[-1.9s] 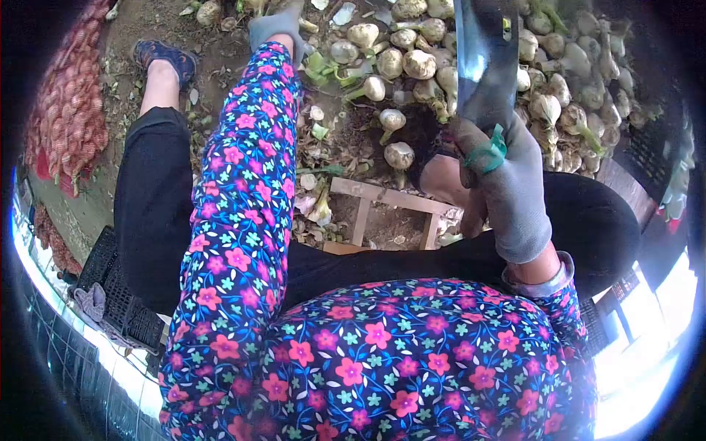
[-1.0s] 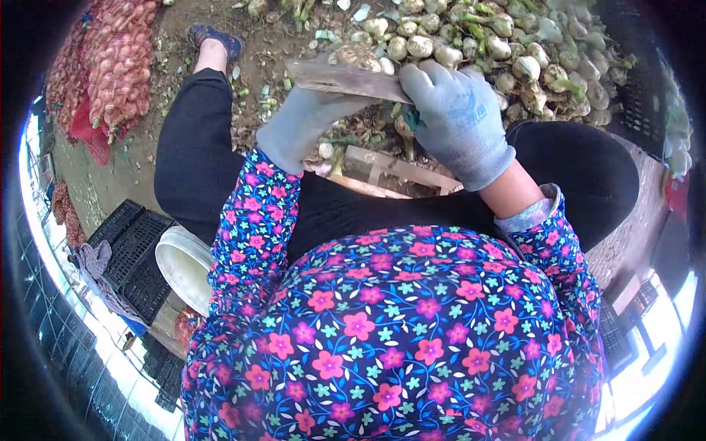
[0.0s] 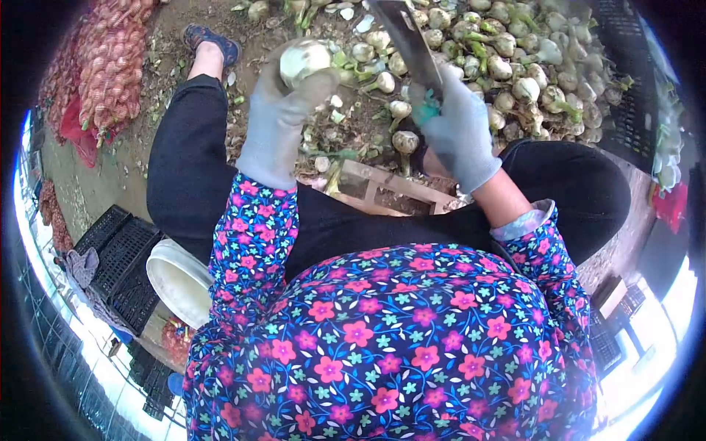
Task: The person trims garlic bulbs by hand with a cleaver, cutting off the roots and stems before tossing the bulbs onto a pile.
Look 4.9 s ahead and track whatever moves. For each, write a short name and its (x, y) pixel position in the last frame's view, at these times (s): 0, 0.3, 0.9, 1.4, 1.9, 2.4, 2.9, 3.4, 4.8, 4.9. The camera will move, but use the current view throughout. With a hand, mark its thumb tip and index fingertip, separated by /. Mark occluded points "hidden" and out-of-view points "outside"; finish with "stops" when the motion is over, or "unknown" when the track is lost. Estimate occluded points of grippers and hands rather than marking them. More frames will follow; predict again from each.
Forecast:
steel cleaver with wooden handle: (406, 40) (440, 38) (489, 48) (483, 40) (476, 43) (476, 42) (381, 70) (368, 108) (395, 82) (413, 59)
garlic bulb with stem: (304, 64) (357, 75) (413, 56) (411, 93) stops
small white garlic bulb: (363, 52) (363, 52) (363, 52) (363, 52) (363, 52) (359, 49) (388, 57) (373, 79) (312, 55) (294, 38)
left hand: (341, 76)/(315, 49) (393, 90)/(376, 52) (430, 56)/(435, 52) (382, 57)/(364, 41) (351, 60)/(334, 55) (367, 57)/(348, 44) (392, 92)/(387, 67) (383, 119)/(393, 92) (353, 41)/(324, 26) (330, 25)/(298, 13)
right hand: (417, 93)/(429, 81) (437, 89)/(447, 76) (474, 88)/(480, 81) (462, 68)/(464, 73) (456, 72)/(460, 76) (456, 72)/(457, 73) (439, 99)/(443, 84) (422, 103)/(420, 83) (409, 128)/(416, 117) (423, 111)/(429, 102)

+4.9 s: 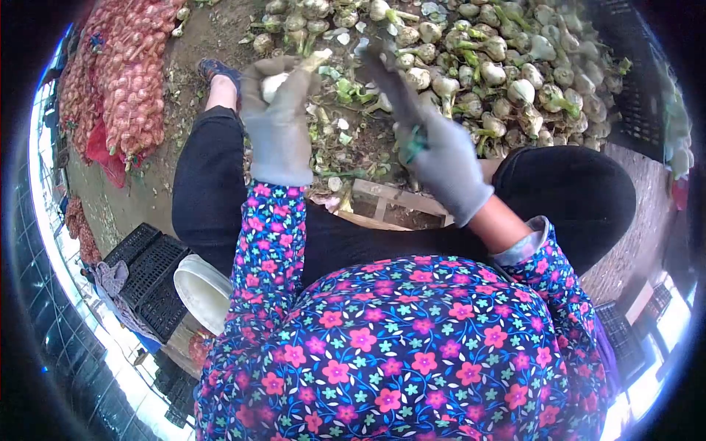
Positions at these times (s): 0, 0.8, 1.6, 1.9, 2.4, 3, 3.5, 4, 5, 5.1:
steel cleaver with wooden handle: (392, 86) (593, 42) (495, 42) (356, 78) (354, 100) (354, 85) (319, 144) (413, 82) (611, 38) (614, 42)
white garlic bulb with green stem: hidden hidden (379, 64) (347, 147) (284, 136) (344, 121) (336, 123) (322, 128) hidden hidden
left hand: (305, 72)/(279, 63) (381, 18)/(386, 1) (381, 39)/(398, 53) (351, 124)/(355, 105) (290, 115)/(279, 99) (347, 148)/(344, 113) (350, 159)/(349, 135) (346, 148)/(333, 111) outside outside
right hand: (406, 134)/(413, 124) (570, 74)/(568, 80) (499, 97)/(500, 79) (408, 116)/(407, 100) (371, 140)/(378, 128) (382, 128)/(384, 109) (372, 146)/(369, 136) (422, 98)/(421, 78) (592, 69)/(587, 75) (593, 74)/(586, 80)

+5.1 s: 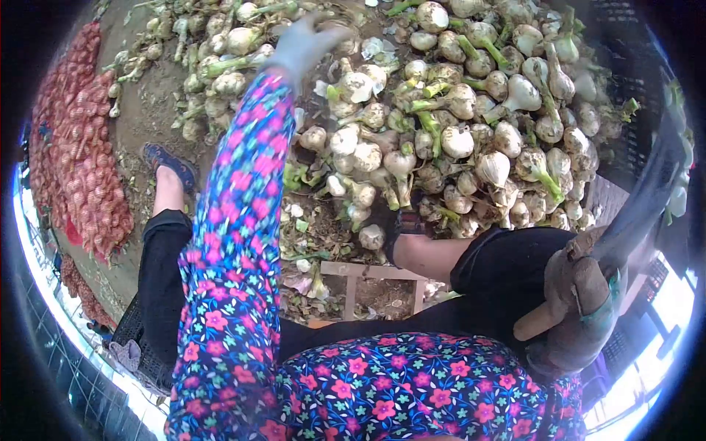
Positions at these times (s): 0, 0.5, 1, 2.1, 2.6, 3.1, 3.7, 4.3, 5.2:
steel cleaver with wooden handle: (645, 193) (370, 314) (315, 262) (291, 278) (287, 310) (395, 232) (431, 242) (376, 267) (360, 250)
dirt-streaked garlic bulb: (336, 33) (294, 306) (232, 320) (293, 295) (284, 294) (284, 284) (296, 168) hidden hidden
left hand: (340, 31)/(334, 22) (282, 295)/(293, 261) (217, 318)/(216, 288) (320, 328)/(300, 263) (309, 324)/(277, 268) (319, 307)/(282, 263) (326, 176)/(292, 141) (204, 128)/(202, 118) (287, 181)/(272, 169)
right hand: (585, 261)/(575, 245) (412, 347)/(419, 346) (348, 289)/(352, 279) (347, 298)/(340, 290) (330, 305)/(324, 302) (394, 254)/(407, 241) (405, 297)/(422, 280) (363, 328)/(375, 310) (366, 310)/(376, 285)

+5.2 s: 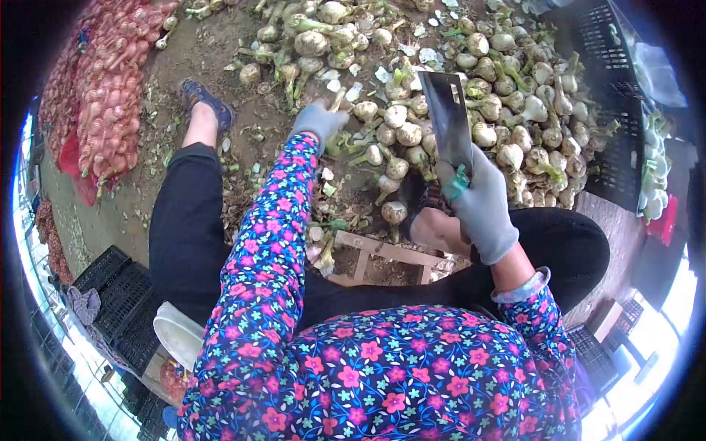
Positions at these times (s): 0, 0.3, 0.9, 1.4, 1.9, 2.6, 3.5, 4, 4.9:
steel cleaver with wooden handle: (447, 117) (408, 118) (388, 138) (384, 120) (340, 171) (454, 125) (561, 86) (499, 105) (324, 156)
round white garlic bulb: (325, 114) (331, 138) (303, 172) (380, 160) (362, 159) (365, 175) hidden hidden hidden
large soiled garlic bulb: (310, 44) (310, 44) hidden hidden hidden hidden (300, 37) (267, 91) (265, 189)
left hand: (342, 112)/(324, 106) (330, 109)/(344, 118) (326, 160)/(311, 147) (355, 166)/(354, 142) (371, 200)/(373, 170) (388, 198)/(379, 166) (311, 36)/(275, 35) (250, 76)/(268, 70) (233, 190)/(264, 163)
right hand: (444, 167)/(448, 153) (427, 166)/(435, 148) (408, 170)/(411, 152) (397, 175)/(405, 154) (392, 191)/(392, 177) (447, 141)/(451, 128) (527, 136)/(527, 143) (487, 168)/(491, 148) (355, 202)/(364, 186)

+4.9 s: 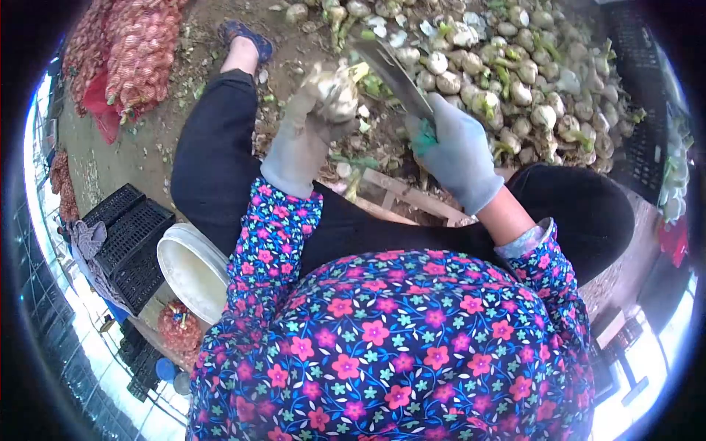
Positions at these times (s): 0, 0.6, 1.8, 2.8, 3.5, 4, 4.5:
steel cleaver with wooden handle: (395, 79) (394, 109) (576, 75) (627, 86) (562, 77) (336, 134) (377, 111)
large soiled garlic bulb: (334, 97) (372, 112) (371, 100) hidden hidden hidden hidden
garlic bulb with green stem: hidden hidden hidden (378, 10) (344, 24) (368, 93) (357, 119)
left hand: (305, 89)/(334, 78) (393, 133)/(382, 106) (392, 118)/(379, 88) (397, 5)/(389, 11) (369, 53)/(381, 38) (375, 143)/(373, 99) (367, 161)/(374, 130)
right hand: (417, 125)/(427, 112) (425, 138)/(426, 123) (548, 78)/(567, 71) (590, 116)/(588, 120) (541, 123)/(548, 104) (401, 141)/(403, 129) (418, 114)/(413, 97)

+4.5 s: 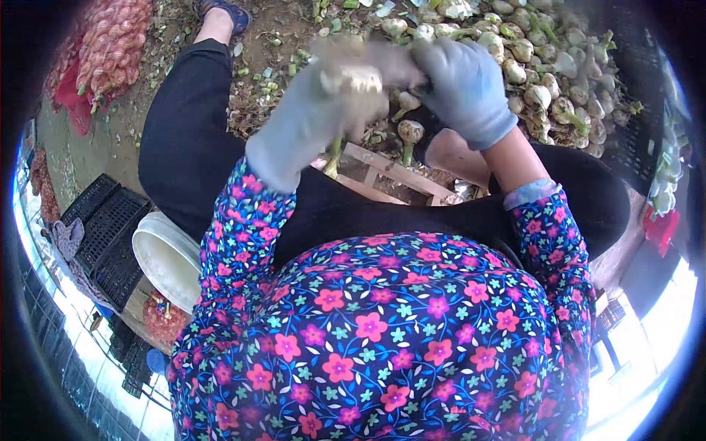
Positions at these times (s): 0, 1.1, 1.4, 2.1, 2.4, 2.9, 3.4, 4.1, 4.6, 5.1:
steel cleaver with wooden handle: (381, 64) (533, 29) (638, 73) (596, 35) (551, 38) (403, 35) (436, 41) (441, 44) (374, 89) (381, 102)
garlic bulb with green stem: (352, 79) (310, 63) (488, 47) (494, 46) stops
round soiled garlic bulb: hidden hidden hidden outside outside (382, 66) (350, 16) (428, 83) (398, 67) (388, 67)
left hand: (376, 114)/(384, 78) (340, 50)/(331, 43) outside outside outside (405, 61)/(404, 44) (352, 19)/outside (437, 112)/(421, 60) (410, 107)/(400, 49) (407, 99)/(389, 52)
right hand: (429, 70)/(425, 49) (518, 75)/(519, 54) (614, 92)/(599, 94) (572, 62)/(569, 67) (538, 81)/(540, 68) (457, 92)/(471, 81) (434, 90)/(438, 76) (450, 103)/(464, 89) (435, 111)/(438, 99) (439, 92)/(439, 77)

